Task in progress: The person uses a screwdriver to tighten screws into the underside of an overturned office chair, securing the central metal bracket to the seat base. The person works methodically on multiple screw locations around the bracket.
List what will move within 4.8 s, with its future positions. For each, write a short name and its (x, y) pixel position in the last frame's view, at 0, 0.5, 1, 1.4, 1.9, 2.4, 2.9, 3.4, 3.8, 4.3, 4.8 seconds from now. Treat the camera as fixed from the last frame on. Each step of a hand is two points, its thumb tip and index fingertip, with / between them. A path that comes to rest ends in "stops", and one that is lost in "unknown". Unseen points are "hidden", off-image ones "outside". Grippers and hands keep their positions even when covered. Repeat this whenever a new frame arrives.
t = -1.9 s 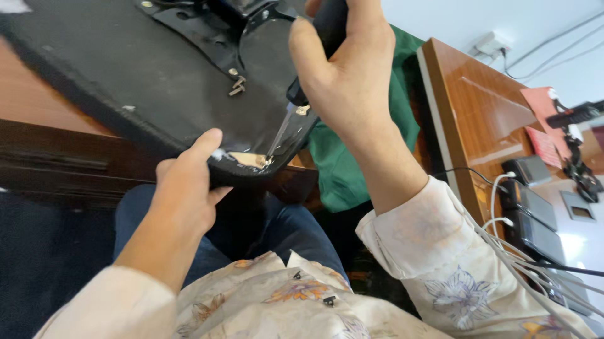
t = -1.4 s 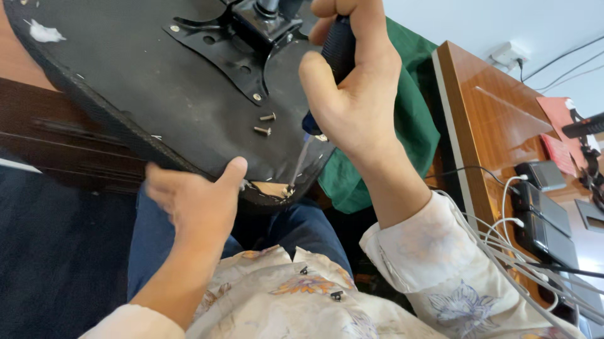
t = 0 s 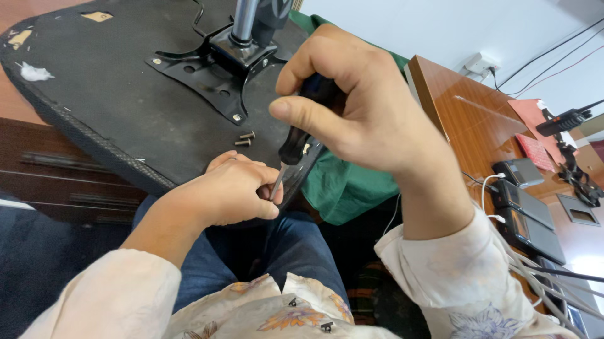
black-handled screwdriver: (307, 118) (306, 121) (305, 122) (307, 124) (309, 124) (315, 122) (312, 119) (300, 111) stops
right hand: (276, 113)/(289, 92) (290, 125)/(294, 101) (289, 122)/(285, 85) (288, 138)/(297, 79) (291, 138)/(294, 66) (317, 129)/(307, 67) (306, 129)/(301, 73) (299, 117)/(298, 32) (303, 113)/(297, 42) (309, 111)/(293, 63) (300, 106)/(283, 56)

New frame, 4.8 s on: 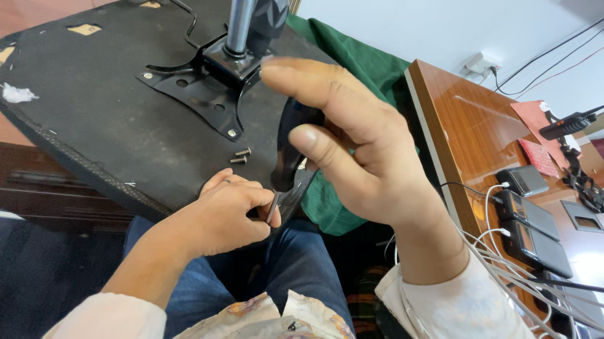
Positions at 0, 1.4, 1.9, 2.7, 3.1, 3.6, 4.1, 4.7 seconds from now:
black-handled screwdriver: (293, 143) (295, 149) (292, 148) (297, 140) stops
left hand: (265, 231)/(271, 227) (264, 232)/(272, 228) (265, 230)/(272, 228) (292, 211)/(278, 183) (298, 212)/(280, 184) (297, 193)/(286, 166) (310, 188)/(292, 155) (305, 189)/(296, 162)
right hand: (296, 136)/(277, 84) (290, 161)/(273, 84) (283, 164)/(267, 94) (277, 161)/(273, 75) (281, 168)/(285, 87) (282, 158)/(285, 86) (274, 155)/(288, 84) (297, 158)/(290, 89)

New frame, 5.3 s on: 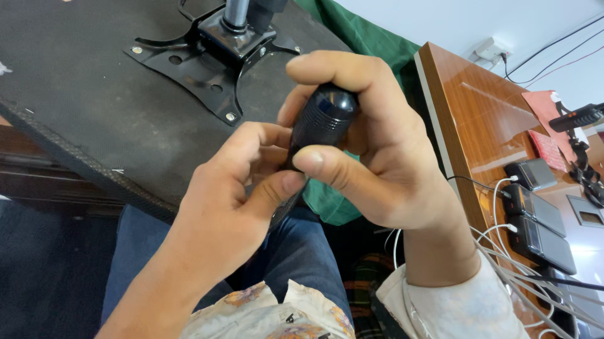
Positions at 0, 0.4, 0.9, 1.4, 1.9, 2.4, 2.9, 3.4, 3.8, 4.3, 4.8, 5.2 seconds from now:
left hand: (306, 174)/(298, 147) (304, 176)/(296, 154) (292, 178)/(291, 153) (298, 179)/(295, 149) (308, 188)/(300, 162) (299, 181)/(296, 152) (302, 182)/(298, 151) (298, 174)/(292, 144) (299, 179)/(289, 141) (301, 189)/(294, 164) (300, 190)/(301, 149) (295, 185)/(296, 153)
right hand: (295, 159)/(302, 70) (303, 162)/(313, 70) (301, 160)/(320, 61) (296, 156)/(302, 73) (290, 158)/(303, 86) (296, 141)/(300, 76) (316, 149)/(308, 88) (303, 156)/(300, 76) (298, 161)/(303, 75) (310, 159)/(310, 69) (310, 160)/(305, 82) (308, 159)/(303, 81)

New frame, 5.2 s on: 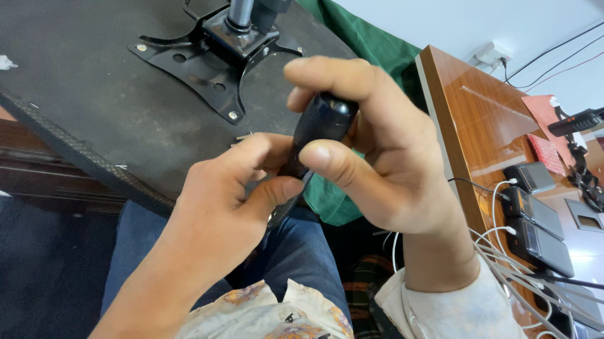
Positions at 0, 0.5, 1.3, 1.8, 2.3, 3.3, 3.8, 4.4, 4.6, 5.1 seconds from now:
left hand: (299, 185)/(300, 153) (303, 177)/(297, 145) (300, 178)/(300, 141) (302, 181)/(300, 146) (298, 180)/(298, 150) (308, 181)/(302, 148) (313, 188)/(308, 151) (311, 181)/(307, 152) (300, 180)/(305, 154) (300, 176)/(306, 149)
right hand: (313, 158)/(310, 83) (291, 155)/(295, 76) (315, 153)/(306, 72) (316, 152)/(312, 83) (303, 154)/(297, 94) (304, 159)/(300, 75) (295, 155)/(302, 90) (294, 158)/(295, 92) (320, 161)/(304, 92) (309, 159)/(300, 87)

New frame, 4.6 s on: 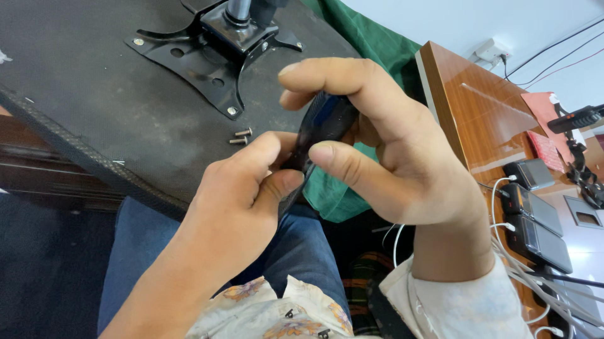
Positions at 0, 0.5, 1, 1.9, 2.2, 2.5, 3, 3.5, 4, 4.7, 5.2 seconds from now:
left hand: (300, 175)/(305, 149) (300, 171)/(305, 144) (294, 174)/(299, 143) (300, 175)/(303, 143) (307, 181)/(303, 145) (315, 186)/(303, 136) (315, 184)/(302, 135) (307, 177)/(294, 143) (310, 180)/(303, 144) (305, 179)/(300, 145) (319, 177)/(311, 139)
right hand: (320, 155)/(305, 85) (310, 153)/(301, 80) (308, 154)/(300, 75) (312, 154)/(305, 77) (302, 154)/(300, 79) (298, 152)/(302, 72) (300, 146)/(298, 79) (306, 152)/(305, 71) (304, 169)/(306, 75) (290, 153)/(294, 86) (298, 149)/(305, 81)

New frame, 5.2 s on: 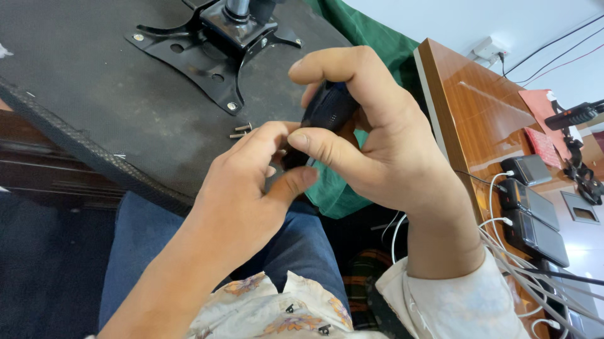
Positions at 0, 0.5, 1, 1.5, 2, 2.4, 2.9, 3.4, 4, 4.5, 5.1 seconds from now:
black-handled screwdriver: (320, 119) (318, 116) (318, 117) (316, 118) (314, 117) (317, 115) (314, 115) (322, 119) (302, 130) (307, 118) (301, 137)
left hand: (318, 170)/(311, 133) (314, 166)/(309, 137) (310, 174)/(303, 145) (309, 169)/(301, 140) (301, 171)/(296, 142) (297, 175)/(294, 143) (296, 165)/(302, 143) (295, 164)/(302, 147) (273, 211)/(277, 196) (268, 211)/(272, 198) (267, 211)/(272, 200)
right hand: (298, 142)/(304, 75) (290, 138)/(298, 69) (294, 151)/(296, 72) (298, 148)/(295, 70) (295, 143)/(289, 65) (297, 138)/(302, 68) (292, 140)/(300, 63) (292, 147)/(305, 67) (292, 161)/(291, 56) (281, 130)/(307, 57) (270, 158)/(287, 75)

